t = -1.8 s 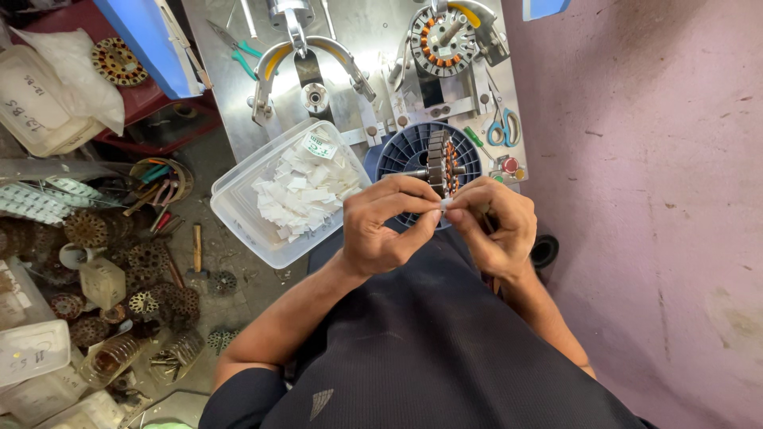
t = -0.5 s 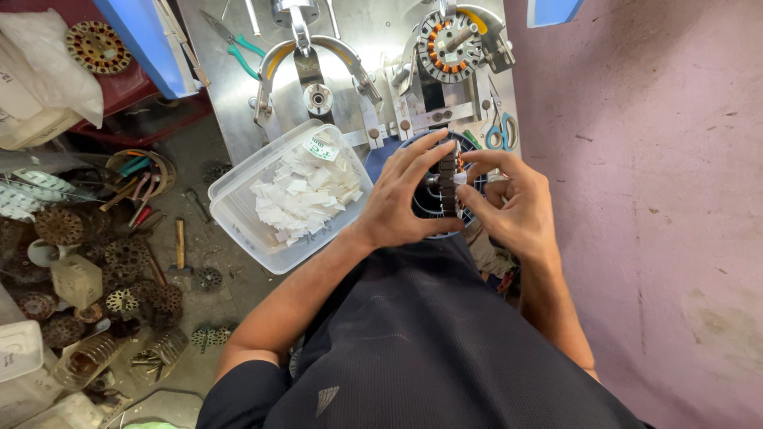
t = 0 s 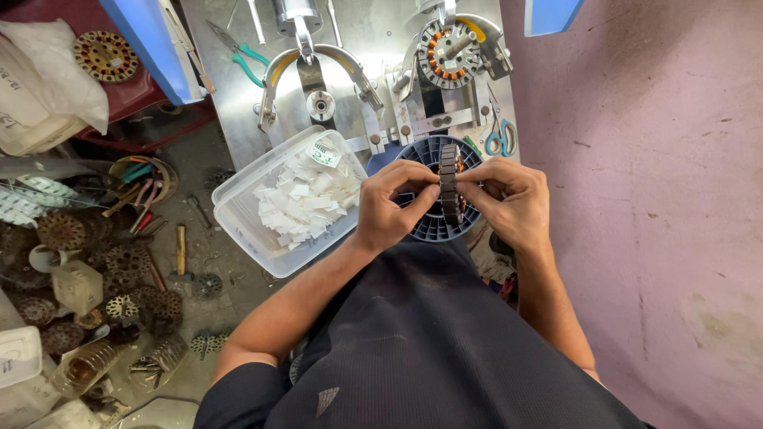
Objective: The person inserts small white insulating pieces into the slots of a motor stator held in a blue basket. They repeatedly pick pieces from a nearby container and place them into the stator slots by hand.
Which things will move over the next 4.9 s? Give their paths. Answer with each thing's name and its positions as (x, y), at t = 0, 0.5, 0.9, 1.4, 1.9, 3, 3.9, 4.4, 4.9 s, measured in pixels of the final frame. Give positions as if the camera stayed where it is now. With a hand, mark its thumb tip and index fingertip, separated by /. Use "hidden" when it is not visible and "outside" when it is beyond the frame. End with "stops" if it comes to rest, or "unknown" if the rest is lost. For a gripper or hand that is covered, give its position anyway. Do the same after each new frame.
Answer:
small white insulating piece: hidden (482, 227) (474, 221) (466, 208) (462, 201) (456, 179) hidden hidden hidden
left hand: (435, 189)/(436, 179) (480, 236)/(477, 223) (475, 236)/(470, 231) (466, 224)/(458, 212) (455, 211)/(455, 203) (464, 227)/(450, 148) (439, 193)/(440, 181) stops
right hand: (459, 187)/(462, 176) (514, 158)/(454, 175) (506, 167)/(458, 197) (476, 205)/(478, 200) (466, 206)/(474, 198) (460, 181)/(462, 172) (457, 189)/(462, 178) (462, 194)/(465, 184) (464, 191)/(464, 182)

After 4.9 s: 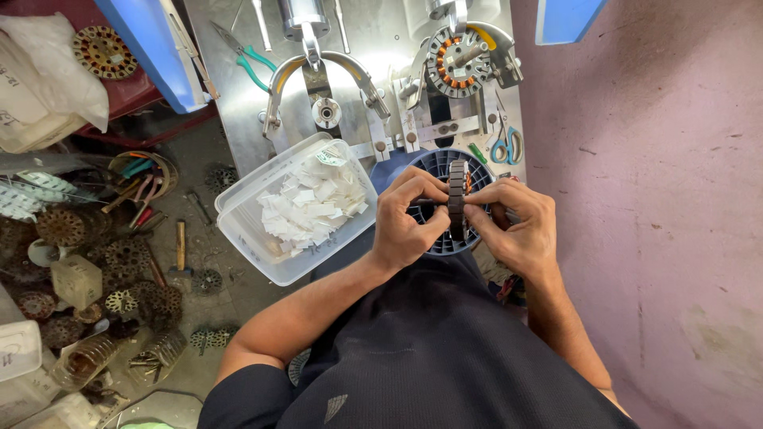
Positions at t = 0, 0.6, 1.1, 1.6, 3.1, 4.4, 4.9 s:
small white insulating piece: hidden (483, 234) (495, 243) (474, 229) (466, 209) (470, 213) (469, 222)
left hand: (443, 208)/(443, 202) (484, 247)/(489, 224) (485, 247)/(487, 245) (469, 228)/(474, 222) (460, 226)/(461, 205) (470, 230)/(472, 216) (462, 232)/(464, 226)
right hand: (469, 208)/(469, 198) (526, 192)/(473, 173) (527, 196)/(467, 205) (483, 228)/(484, 222) (466, 211)/(471, 195) (479, 217)/(486, 202) (468, 224)/(472, 206)

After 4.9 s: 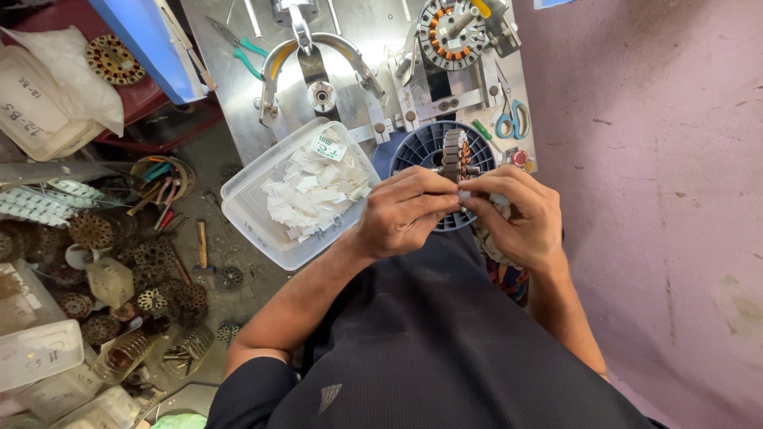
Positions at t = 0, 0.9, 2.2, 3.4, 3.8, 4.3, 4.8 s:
copper-wound motor stator with shaft: (455, 161) (456, 174) (460, 162) (460, 162) (460, 162) (451, 176) (452, 183)
small white insulating piece: (464, 195) (464, 175) hidden hidden hidden hidden hidden
small white insulating piece: (497, 185) (504, 179) (485, 179) (519, 177) (488, 159) (456, 171) (459, 184)
left hand: (457, 206)/(457, 199) (441, 182)/(443, 173) (483, 178)/(484, 169) (514, 182)/(517, 180) (488, 211)/(457, 115) (467, 217)/(456, 137) (458, 232)/(456, 143)
right hand: (464, 198)/(466, 179) (471, 186)/(476, 160) (489, 181)/(488, 173) (512, 183)/(519, 160) (490, 164)/(494, 146) (464, 173)/(464, 163) (464, 188)/(467, 175)

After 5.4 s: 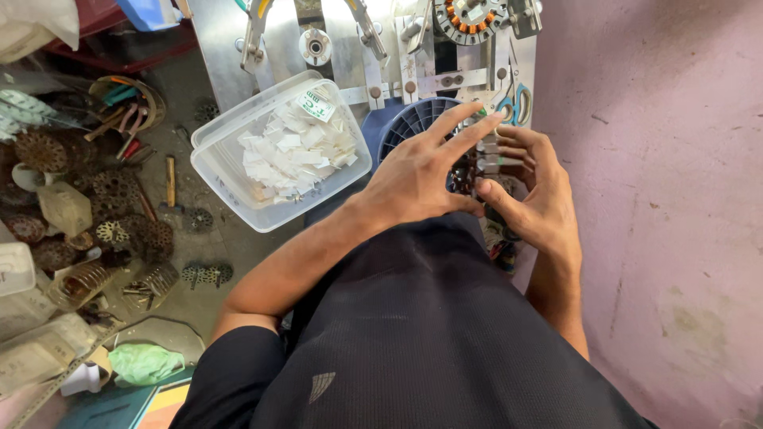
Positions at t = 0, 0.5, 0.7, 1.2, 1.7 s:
copper-wound motor stator with shaft: (475, 161) (479, 163) (451, 173) (465, 163) (445, 161)
clear plastic container of white pieces: (281, 150) (281, 150) (281, 150) (296, 158) (225, 210)
left hand: (480, 219)/(491, 118) (474, 205)/(473, 174) (448, 215)/(444, 193) (230, 174)/(191, 139) (125, 224)/(127, 175)
right hand: (479, 180)/(501, 133) (509, 166)/(495, 129) (479, 171)/(458, 135) (486, 160)/(495, 117) (339, 219)/(340, 202)

